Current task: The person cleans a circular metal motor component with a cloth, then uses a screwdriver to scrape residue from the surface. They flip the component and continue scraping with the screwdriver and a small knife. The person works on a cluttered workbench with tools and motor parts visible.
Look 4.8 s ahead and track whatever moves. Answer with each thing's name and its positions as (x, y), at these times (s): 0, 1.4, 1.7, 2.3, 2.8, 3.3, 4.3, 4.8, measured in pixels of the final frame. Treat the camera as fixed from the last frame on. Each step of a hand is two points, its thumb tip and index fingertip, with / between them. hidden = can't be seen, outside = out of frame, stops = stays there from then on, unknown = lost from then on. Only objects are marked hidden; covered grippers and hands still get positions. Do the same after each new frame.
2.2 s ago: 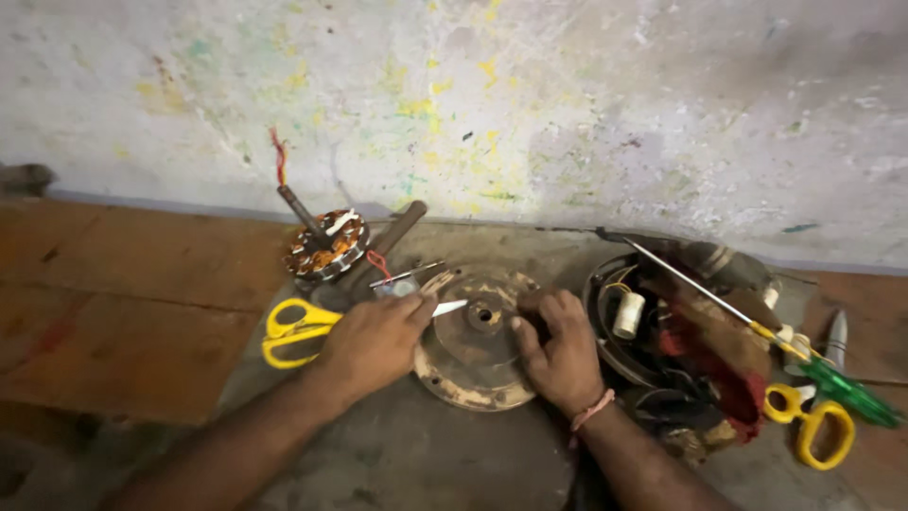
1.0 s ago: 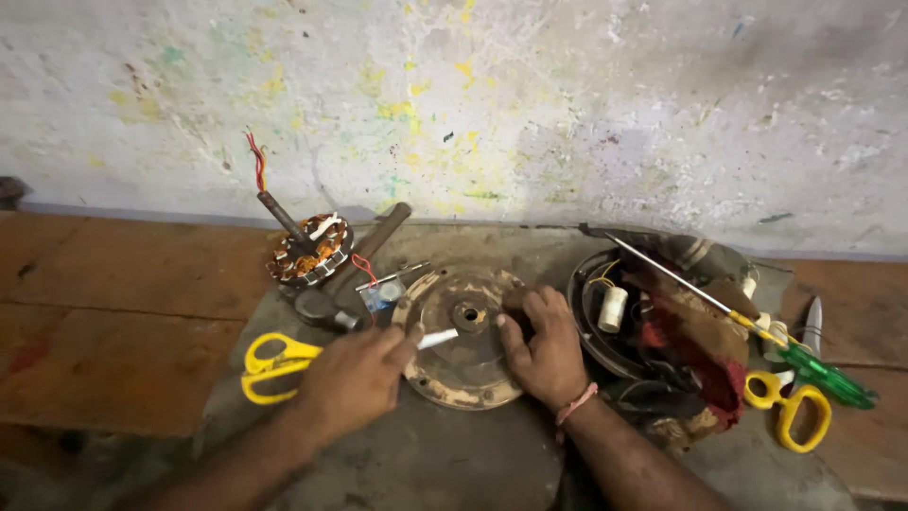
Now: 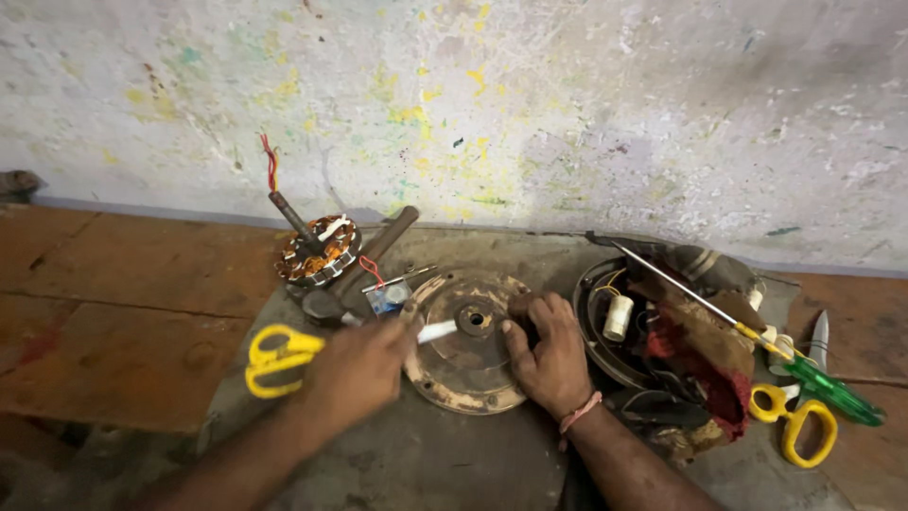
round rusty metal motor cover: (472, 341) (470, 340) (474, 343) (475, 343) (468, 341) (471, 338) (459, 343) (478, 301)
yellow-handled scissors: (343, 351) (344, 352) (355, 339) (352, 346) (410, 357) (577, 357) (572, 391) (603, 310)
left hand: (404, 360)/(422, 323) (405, 362)/(413, 318) (406, 348)/(420, 308) (405, 347)/(419, 310) (455, 324)/(453, 299) (475, 260)/(474, 248) (492, 257)/(460, 263) (465, 230)/(447, 244)
right hand: (510, 326)/(515, 313) (507, 325)/(510, 307) (508, 327)/(511, 310) (511, 328)/(513, 310) (533, 307)/(533, 293) (543, 309)/(534, 299) (573, 325)/(547, 321) (537, 310)/(523, 277)

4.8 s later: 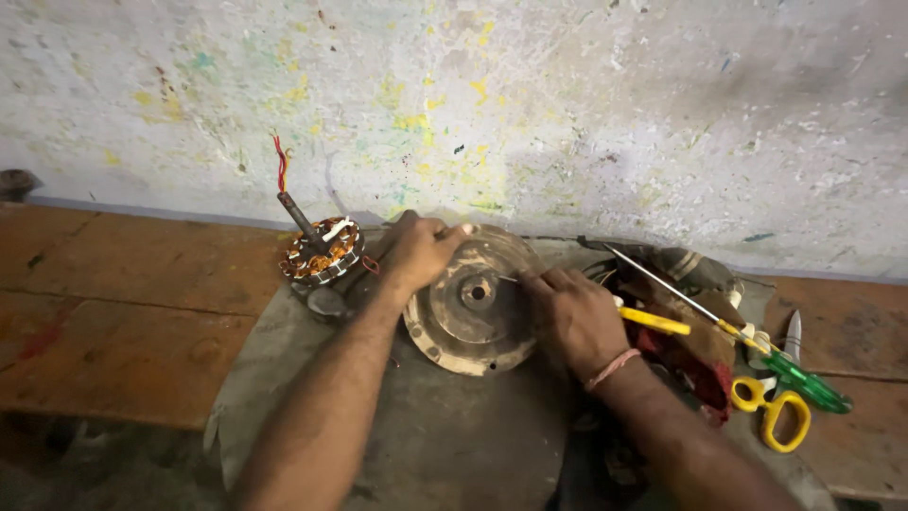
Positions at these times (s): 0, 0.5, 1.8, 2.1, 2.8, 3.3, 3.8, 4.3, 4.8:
yellow-handled scissors: (599, 307) (593, 299) (599, 321) (599, 302) (609, 307) (593, 341) (600, 317) (603, 304) (603, 310)
right hand: (536, 307)/(524, 275) (537, 309)/(525, 278) (541, 323)/(525, 286) (541, 317)/(528, 271) (538, 321)/(527, 296) (531, 325)/(521, 303) (534, 320)/(522, 296) (542, 321)/(533, 292) (541, 316)/(532, 294)

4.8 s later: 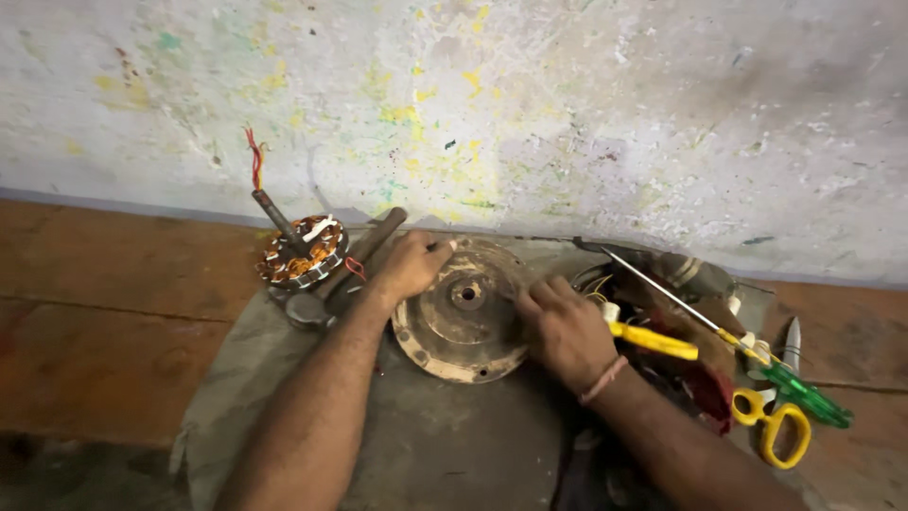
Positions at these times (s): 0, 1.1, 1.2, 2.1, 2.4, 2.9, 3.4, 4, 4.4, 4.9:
yellow-handled scissors: (599, 325) (599, 318) (603, 331) (592, 364) (595, 335) (592, 370) (591, 349) (591, 332) (592, 328) (593, 367)
right hand: (534, 331)/(524, 307) (537, 339)/(529, 314) (537, 339)/(526, 311) (525, 350)/(511, 323) (524, 351)/(511, 312) (528, 352)/(510, 317) (528, 350)/(512, 319) (529, 344)/(514, 308) (529, 342)/(514, 311) (528, 347)/(508, 313)

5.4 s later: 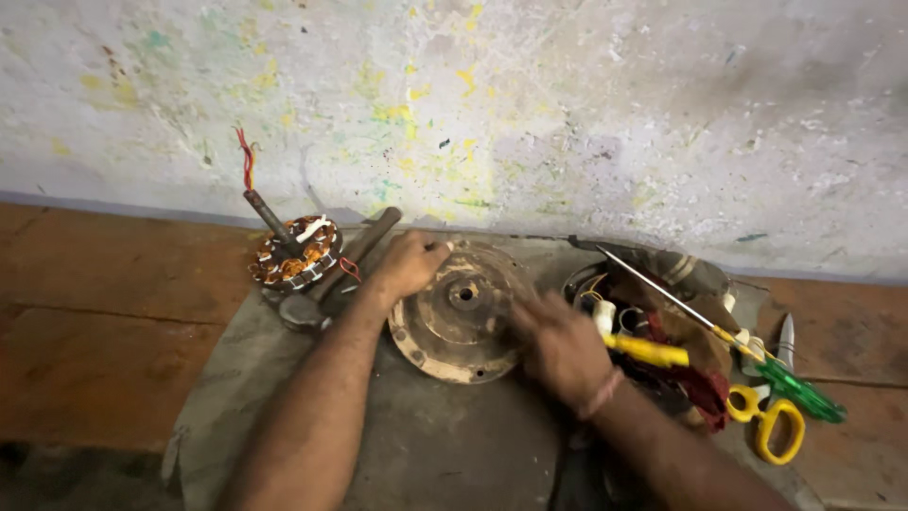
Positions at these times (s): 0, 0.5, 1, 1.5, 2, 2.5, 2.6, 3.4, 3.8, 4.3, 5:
yellow-handled scissors: (592, 335) (593, 329) (597, 356) (598, 326) (603, 359) (600, 335) (598, 338) (583, 356) (584, 353) (590, 349) (580, 356)
right hand: (523, 349)/(513, 314) (525, 336)/(514, 308) (533, 339)/(513, 310) (539, 343)/(525, 322) (539, 346)/(524, 323) (535, 341)/(526, 325) (533, 338)/(526, 320) (522, 339)/(501, 308) (520, 350)/(508, 326) (523, 353)/(505, 322) (511, 358)/(496, 324)

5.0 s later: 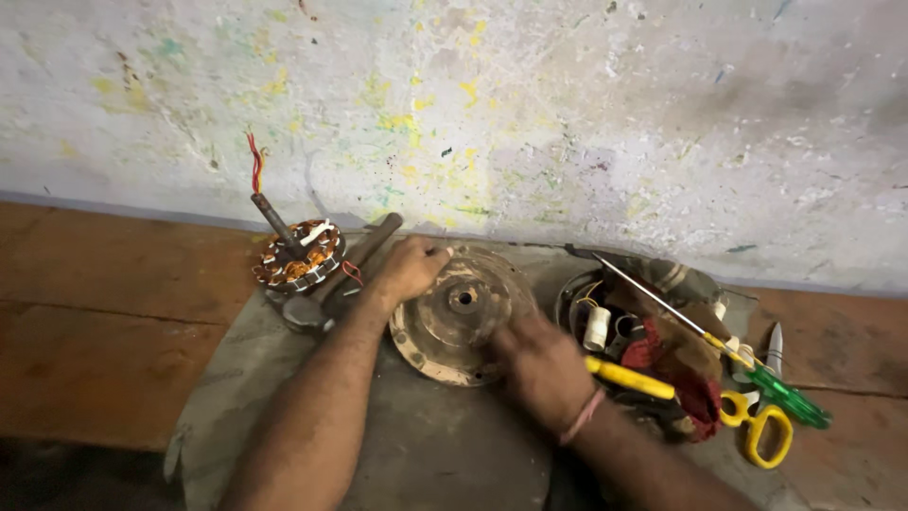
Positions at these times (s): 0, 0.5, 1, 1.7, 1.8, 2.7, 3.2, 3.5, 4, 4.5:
round rusty metal motor cover: (463, 312) (462, 312) (460, 312) (458, 315) (453, 315) (478, 313) (484, 309) (487, 319) (460, 301) (453, 307)
yellow-handled scissors: (575, 359) (583, 350) (569, 371) (559, 383) (568, 375) (628, 339) (649, 346) (625, 315) (631, 317) (590, 341)
left hand: (447, 250)/(440, 250) (447, 251)/(439, 252) (443, 251)/(437, 248) (444, 253)/(435, 255) (443, 253)/(433, 256) (434, 279)/(467, 242) (464, 280)/(470, 263) (467, 281)/(474, 269) (451, 269)/(451, 248) (450, 269)/(440, 244)
right hand: (508, 360)/(494, 327) (514, 351)/(503, 325) (515, 359)/(502, 334) (504, 386)/(490, 357) (509, 397)/(497, 365) (550, 295)/(552, 277) (565, 308)/(567, 287) (550, 275)/(555, 265) (562, 294)/(571, 261) (534, 334)/(518, 295)

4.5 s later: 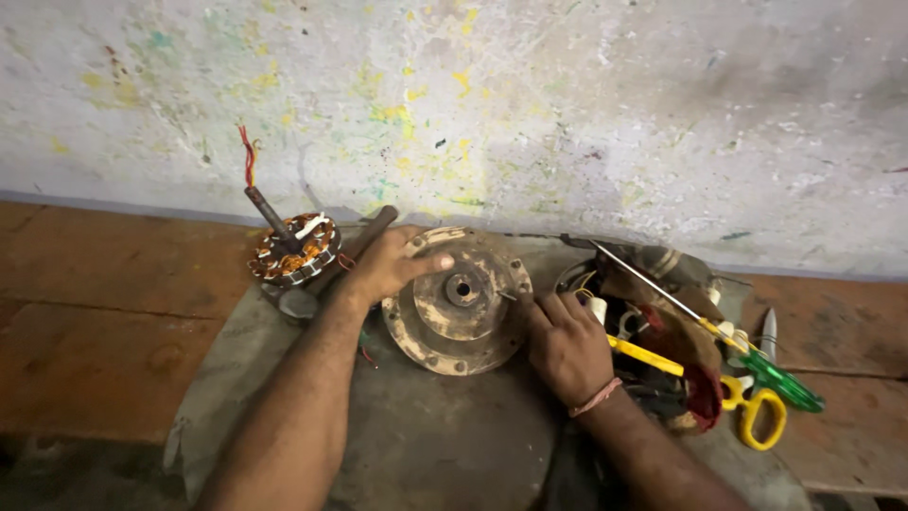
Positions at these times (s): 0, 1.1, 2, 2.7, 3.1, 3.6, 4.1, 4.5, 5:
yellow-handled scissors: (593, 334) (579, 343) (584, 336) (580, 336) (583, 336) (573, 352) (586, 335) (585, 329) (564, 353)
right hand: (537, 327)/(521, 287) (518, 337)/(507, 297) (517, 346)/(504, 310) (522, 350)/(507, 311) (526, 350)/(511, 311) (520, 352)/(504, 314) (525, 347)/(512, 313) (522, 344)/(511, 313) (510, 344)/(497, 314)

